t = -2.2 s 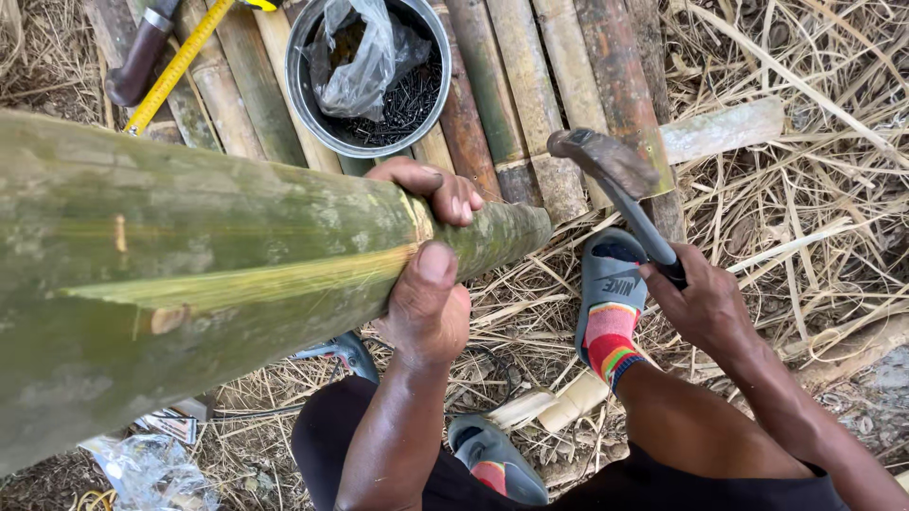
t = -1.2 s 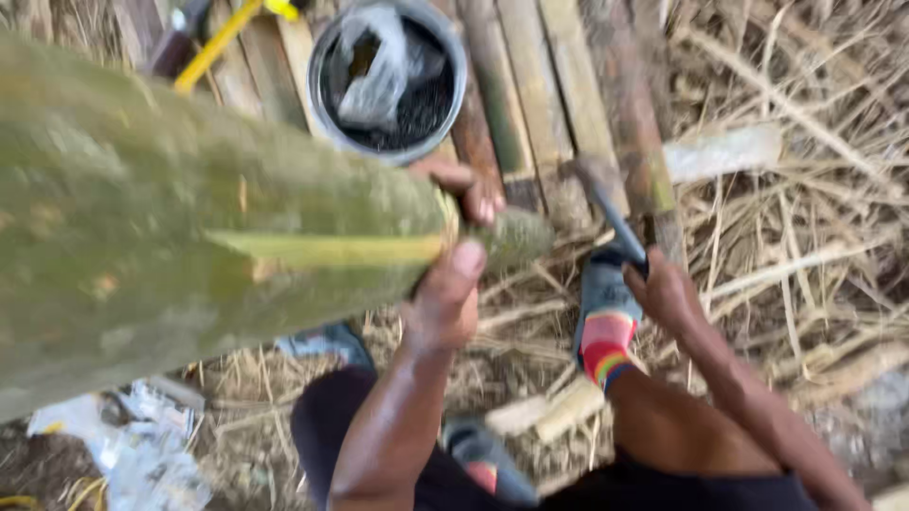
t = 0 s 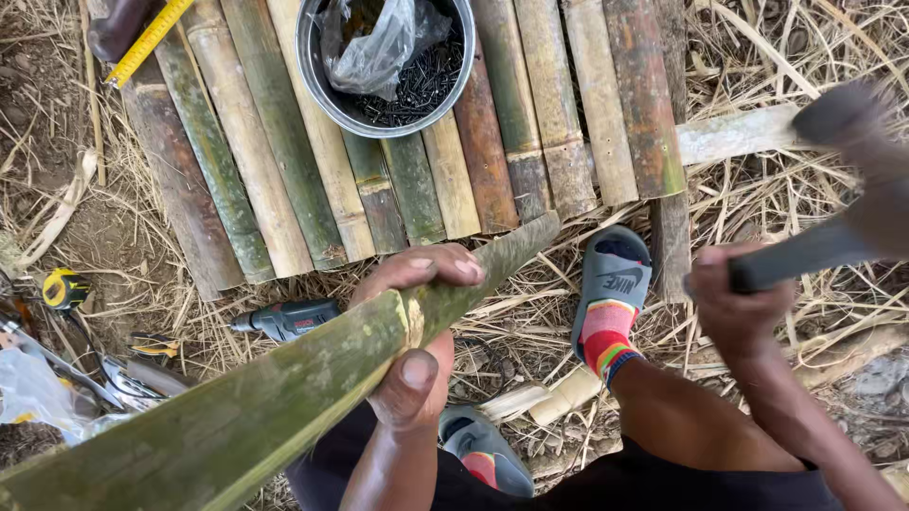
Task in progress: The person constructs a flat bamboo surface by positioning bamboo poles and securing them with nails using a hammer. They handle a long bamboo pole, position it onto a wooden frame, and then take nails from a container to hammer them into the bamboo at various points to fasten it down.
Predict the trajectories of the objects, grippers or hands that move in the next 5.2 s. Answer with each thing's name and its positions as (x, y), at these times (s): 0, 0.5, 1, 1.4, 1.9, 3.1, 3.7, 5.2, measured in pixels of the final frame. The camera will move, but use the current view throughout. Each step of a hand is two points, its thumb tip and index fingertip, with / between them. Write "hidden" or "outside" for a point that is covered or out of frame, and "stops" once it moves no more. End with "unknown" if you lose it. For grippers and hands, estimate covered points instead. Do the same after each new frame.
claw hammer with grey handle: (831, 238) (631, 198) (601, 242) (609, 229) (783, 175) (604, 206) (598, 225) (647, 182)
long green split bamboo pole: (355, 348) (371, 372) (309, 299) (300, 288) (292, 314) (288, 294) stops
left hand: (420, 368)/(428, 273) (423, 417)/(436, 300) (319, 333)/(340, 246) (318, 301)/(332, 231) (312, 311)/(294, 269) (363, 153)/(359, 139) (425, 71)/(425, 60) (567, 143)/(565, 138)
right hand: (711, 253)/(714, 266) (639, 261)/(653, 265) (616, 292)/(624, 283) (620, 298)/(631, 305) (706, 259)/(724, 264) (605, 267)/(614, 264) (604, 283)/(611, 278) (655, 259)/(668, 266)

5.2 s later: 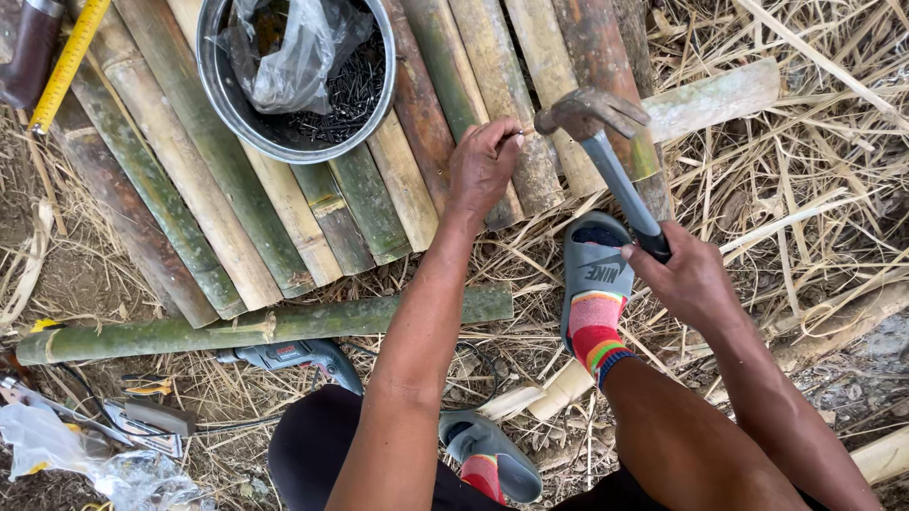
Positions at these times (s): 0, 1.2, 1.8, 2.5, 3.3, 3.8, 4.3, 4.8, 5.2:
claw hammer with grey handle: (612, 170) (632, 168) (608, 173) (581, 196) (677, 127) (720, 132) (730, 163) (822, 250) (725, 117)
left hand: (520, 139)/(519, 132) (507, 147)/(503, 120) (523, 156)/(522, 149) (519, 160)/(516, 144) (442, 189)/(399, 153) (442, 184)/(401, 147) stops
right hand: (628, 254)/(645, 257) (639, 250)/(658, 250) (627, 254)/(647, 244) (614, 262)/(636, 261) (646, 240)/(676, 242) (653, 234)/(675, 228) (637, 241)/(651, 254) (677, 244)/(693, 237) (643, 229)/(664, 228)

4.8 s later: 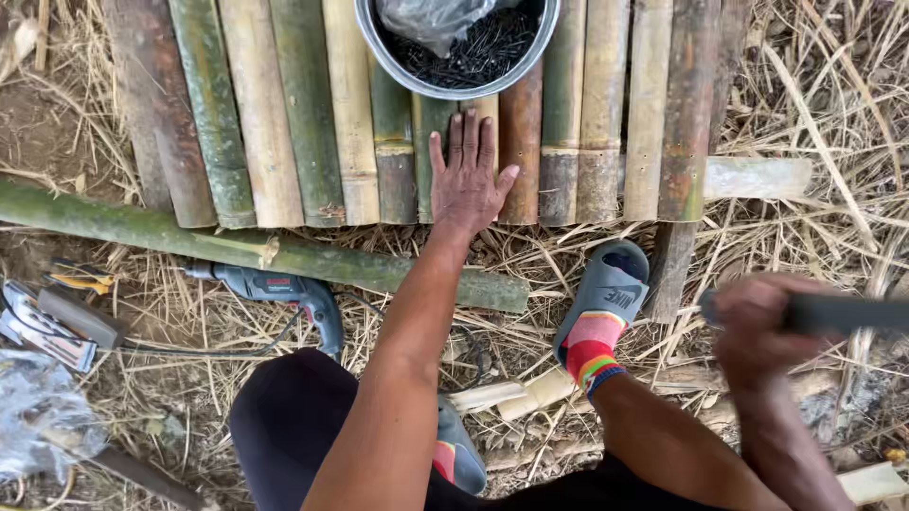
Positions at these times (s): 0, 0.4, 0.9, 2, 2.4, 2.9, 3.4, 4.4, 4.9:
claw hammer with grey handle: (852, 312) (815, 184) (648, 211) (586, 207) (534, 216) (578, 242) (569, 242) stops
left hand: (515, 169)/(489, 118) (515, 166)/(488, 117) (521, 163)/(494, 117) (451, 167)/(435, 129) (450, 170)/(433, 132) (468, 110)/(470, 88) (453, 37)/(454, 37) (481, 65)/(473, 19) (470, 29)/(459, 33)
right hand: (728, 280)/(736, 279) (707, 258)/(720, 263) (654, 276)/(674, 269) (595, 259)/(612, 258) (567, 255)/(583, 241) (585, 297)/(601, 295) (578, 292)/(594, 274) (579, 292)/(594, 281) (579, 292)/(595, 282)

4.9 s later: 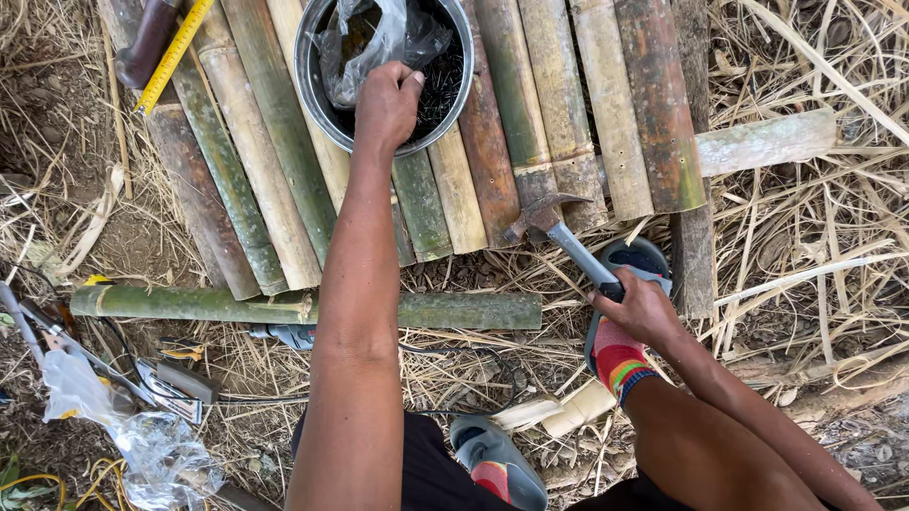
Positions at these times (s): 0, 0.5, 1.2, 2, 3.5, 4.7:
claw hammer with grey handle: (571, 246) (570, 246) (583, 250) (755, 241) (739, 205) (729, 193)
left hand: (417, 76)/(411, 81) (437, 104)/(433, 89) (458, 101)/(455, 105) (623, 153)/(624, 148) (684, 274)/(680, 257) (623, 225)/(656, 203)
right hand: (589, 298)/(610, 284) (591, 299)/(612, 288) (601, 310)/(617, 303) (713, 297)/(734, 306) (713, 256)/(727, 266) (650, 210)/(652, 230)

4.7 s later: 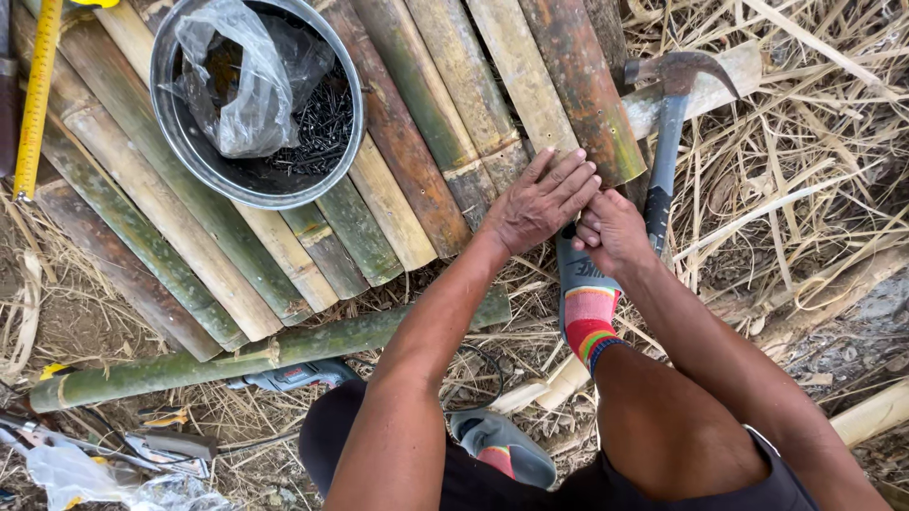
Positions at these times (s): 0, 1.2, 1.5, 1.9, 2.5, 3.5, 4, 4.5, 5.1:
claw hammer with grey handle: (666, 153) (670, 144) (677, 147) (674, 156) (656, 178) (676, 155) (668, 109) (691, 98) (717, 178)
left hand: (567, 205)/(596, 179) (451, 325)/(447, 297) (446, 336)/(433, 297) (446, 335)/(433, 299) (446, 337)/(434, 300) (469, 212)/(434, 168) (470, 207)/(436, 166) (464, 203)/(441, 165) (462, 208)/(438, 169)
right hand: (592, 184)/(597, 204) (670, 192)/(685, 187) (658, 195)/(683, 186) (654, 193)/(665, 190) (665, 230)/(678, 220) (673, 219)/(691, 179) (650, 198)/(667, 184) (667, 175)/(678, 144) (692, 257)/(699, 260)

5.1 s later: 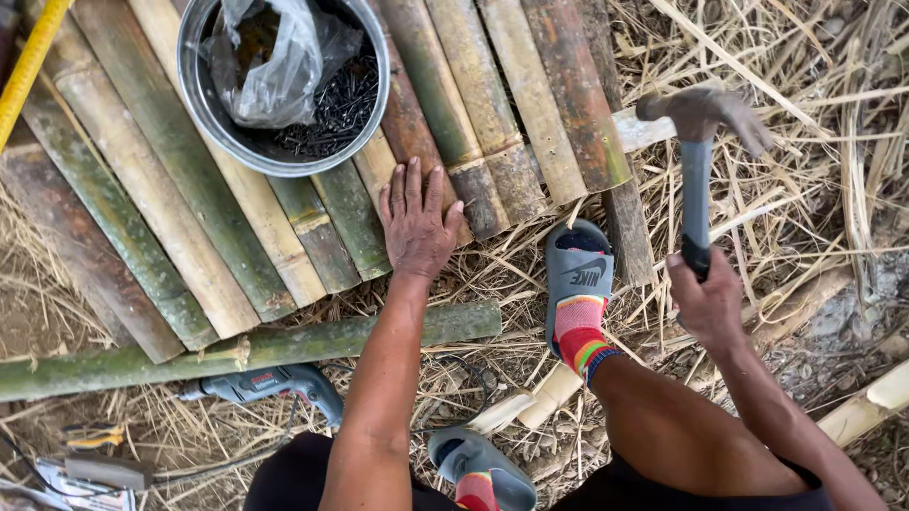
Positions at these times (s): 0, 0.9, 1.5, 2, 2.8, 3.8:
claw hammer with grey handle: (696, 185) (671, 221) (669, 231) (662, 235) (725, 215) (688, 207)
left hand: (459, 208)/(439, 168) (458, 201)/(436, 163) (336, 90)/(328, 83) (515, 131)/(521, 131) (601, 131)/(596, 134) (478, 281)/(472, 260)
right hand: (674, 259)/(680, 264) (650, 270)/(646, 277) (648, 270)/(650, 269) (645, 281)/(648, 280) (688, 276)/(702, 279) (678, 263)/(701, 256)

